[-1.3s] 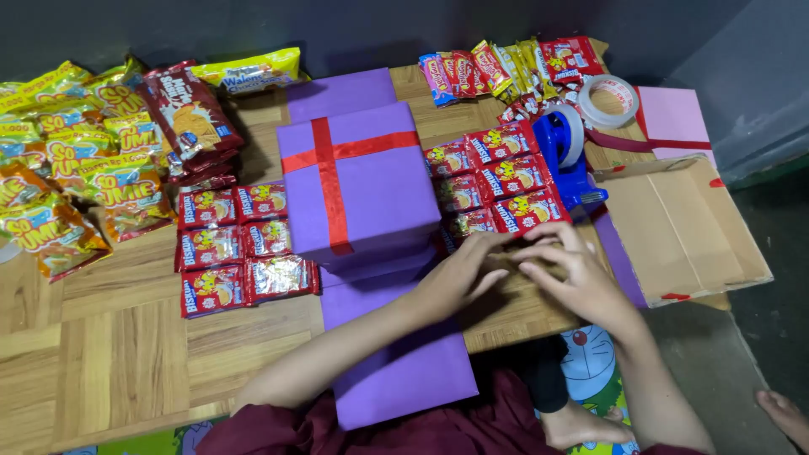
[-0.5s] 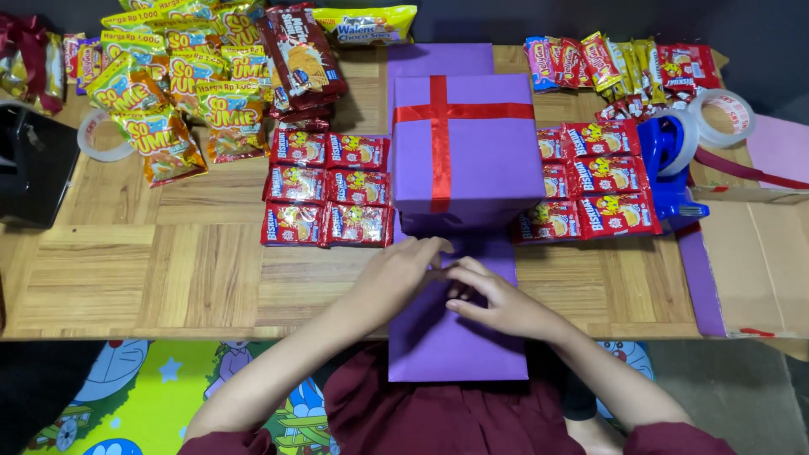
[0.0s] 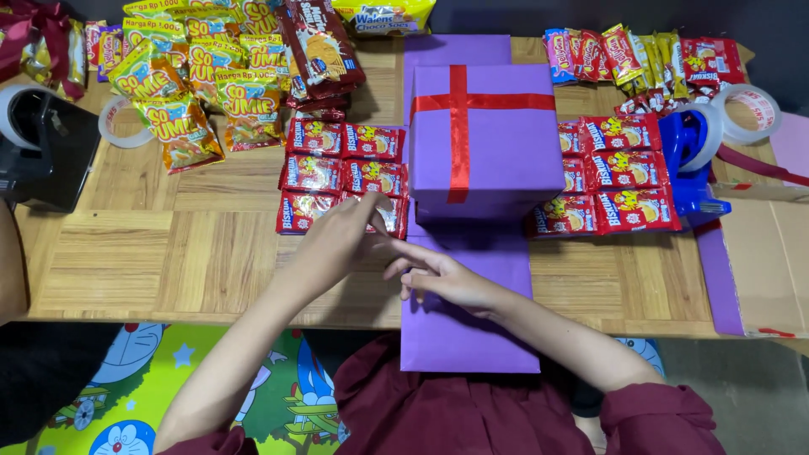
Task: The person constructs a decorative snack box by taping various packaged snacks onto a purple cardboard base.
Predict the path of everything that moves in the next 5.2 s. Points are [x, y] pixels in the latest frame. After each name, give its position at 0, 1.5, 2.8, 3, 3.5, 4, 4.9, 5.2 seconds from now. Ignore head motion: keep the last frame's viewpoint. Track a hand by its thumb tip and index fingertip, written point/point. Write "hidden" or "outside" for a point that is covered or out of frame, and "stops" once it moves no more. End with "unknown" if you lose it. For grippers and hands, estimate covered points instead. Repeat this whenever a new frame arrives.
left hand: [378, 243]/[384, 209] [370, 219]/[375, 208] [381, 208]/[378, 194] [380, 210]/[376, 194] [372, 206]/[380, 194] [370, 218]/[379, 193] [364, 238]/[367, 214] [371, 231]/[371, 201]
right hand: [406, 280]/[390, 241] [392, 228]/[384, 226] [389, 228]/[391, 231] [389, 230]/[392, 233] [390, 231]/[391, 234] [389, 231]/[384, 228] stops

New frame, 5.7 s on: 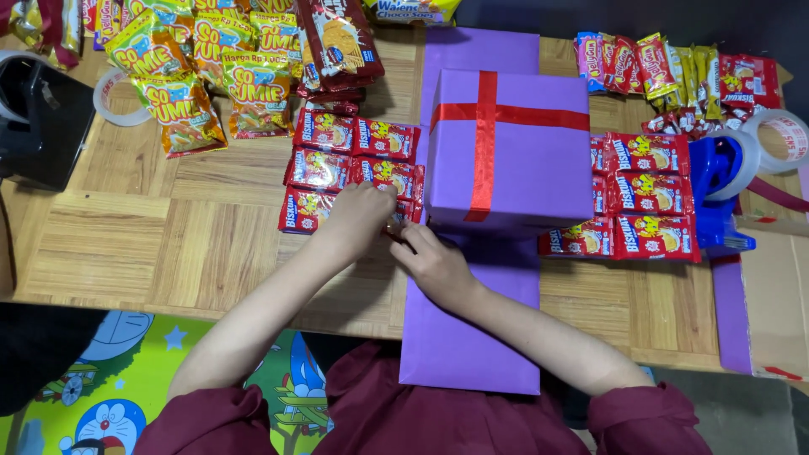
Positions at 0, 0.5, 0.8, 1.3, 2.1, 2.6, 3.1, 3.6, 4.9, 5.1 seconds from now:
left hand: [379, 227]/[383, 202] [379, 207]/[385, 201] [378, 214]/[381, 211] [378, 224]/[379, 225] [380, 231]/[381, 198] [383, 215]/[387, 197] [349, 215]/[339, 203] [293, 201]/[267, 187] [307, 205]/[278, 195] [377, 236]/[364, 233]
right hand: [398, 242]/[395, 247] [397, 245]/[399, 251] [401, 243]/[399, 244] [404, 242]/[398, 242] [402, 245]/[392, 248] [403, 242]/[404, 246] [406, 245]/[388, 231] [390, 240]/[377, 223] [383, 257]/[374, 243] [432, 285]/[435, 282]

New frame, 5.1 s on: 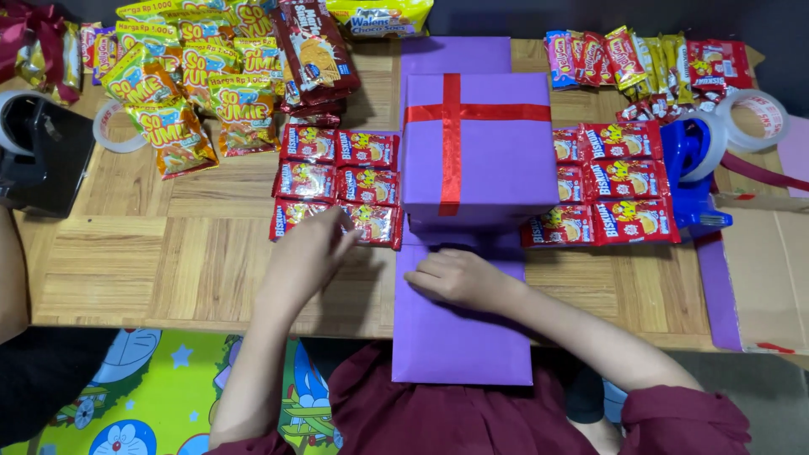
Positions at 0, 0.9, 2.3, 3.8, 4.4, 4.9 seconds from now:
piece of clear tape: hidden [704, 206] [524, 220] [319, 133] hidden hidden
left hand: [356, 238]/[344, 236] [597, 319]/[595, 307] [499, 234]/[515, 193] [296, 114]/[298, 93] [357, 129]/[356, 109] [357, 129]/[357, 107]
right hand: [411, 281]/[415, 278] [696, 219]/[695, 218] [554, 284]/[534, 238] [327, 209]/[342, 153] [330, 214]/[342, 164] [338, 214]/[333, 165]

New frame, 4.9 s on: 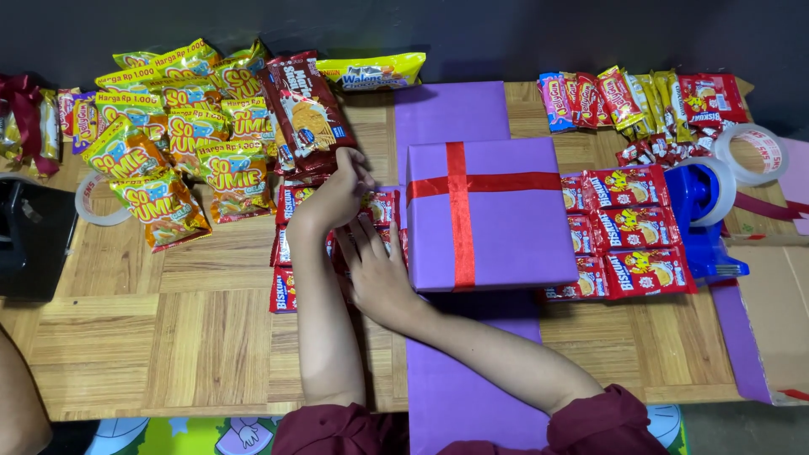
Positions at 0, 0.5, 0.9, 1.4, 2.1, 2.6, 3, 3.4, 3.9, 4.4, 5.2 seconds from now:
left hand: [360, 187]/[359, 165] [364, 190]/[358, 167] [361, 193]/[361, 171] [363, 199]/[363, 176] [349, 193]/[354, 160] [360, 191]/[371, 161] [359, 193]/[378, 163] [365, 187]/[377, 160] [365, 190]/[377, 161] [365, 203]/[379, 175] [363, 196]/[377, 174]
right hand: [344, 276]/[338, 228] [338, 276]/[338, 231] [339, 273]/[338, 231] [358, 276]/[345, 227] [336, 270]/[336, 220] [360, 275]/[340, 228] [365, 271]/[354, 237] [368, 272]/[357, 230] [356, 272]/[347, 233] [357, 273]/[347, 239] [366, 274]/[352, 237]

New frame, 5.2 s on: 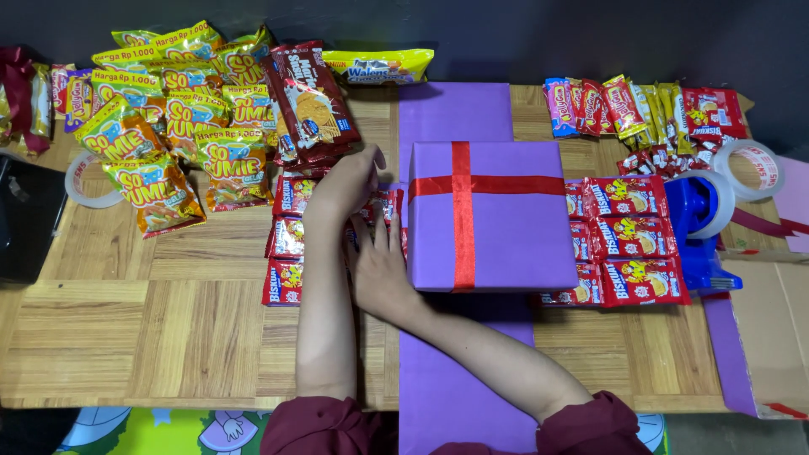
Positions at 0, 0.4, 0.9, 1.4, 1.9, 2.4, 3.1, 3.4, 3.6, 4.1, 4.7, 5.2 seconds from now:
left hand: [366, 193]/[380, 172] [362, 191]/[377, 161] [366, 187]/[369, 168] [366, 182]/[374, 170] [368, 186]/[375, 171] [370, 183]/[376, 168] [365, 201]/[374, 175] [367, 180]/[375, 164] [372, 178]/[380, 168] [367, 182]/[370, 163] [363, 171]/[361, 152] [368, 174]/[367, 153]
right hand: [364, 272]/[352, 234] [364, 270]/[356, 232] [354, 265]/[353, 222] [363, 267]/[352, 233] [363, 268]/[348, 236] [364, 269]/[348, 236] [345, 269]/[336, 230] [364, 270]/[356, 232] [356, 269]/[350, 227] [349, 264]/[350, 228] [349, 267]/[348, 235] [341, 269]/[345, 236]

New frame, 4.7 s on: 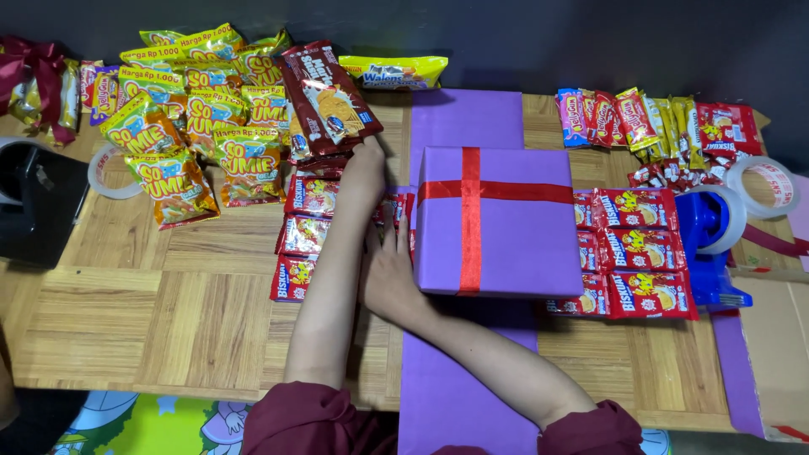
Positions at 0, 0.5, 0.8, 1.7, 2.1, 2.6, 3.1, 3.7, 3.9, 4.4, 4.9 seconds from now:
left hand: [371, 174]/[371, 155] [377, 176]/[376, 156] [375, 194]/[381, 183] [320, 192]/[338, 184] [326, 194]/[341, 191] [335, 211]/[336, 186] [336, 235]/[333, 208] [329, 235]/[334, 212] [326, 235]/[334, 215] [296, 245]/[317, 237] [298, 253]/[319, 241]
right hand: [353, 268]/[353, 236] [346, 269]/[351, 237] [342, 267]/[342, 228] [341, 264]/[337, 221] [340, 264]/[338, 223] [341, 307]/[326, 286] [380, 308]/[366, 284] [392, 334]/[377, 318] [391, 326]/[372, 310] [344, 325]/[329, 317] [332, 321]/[314, 309]

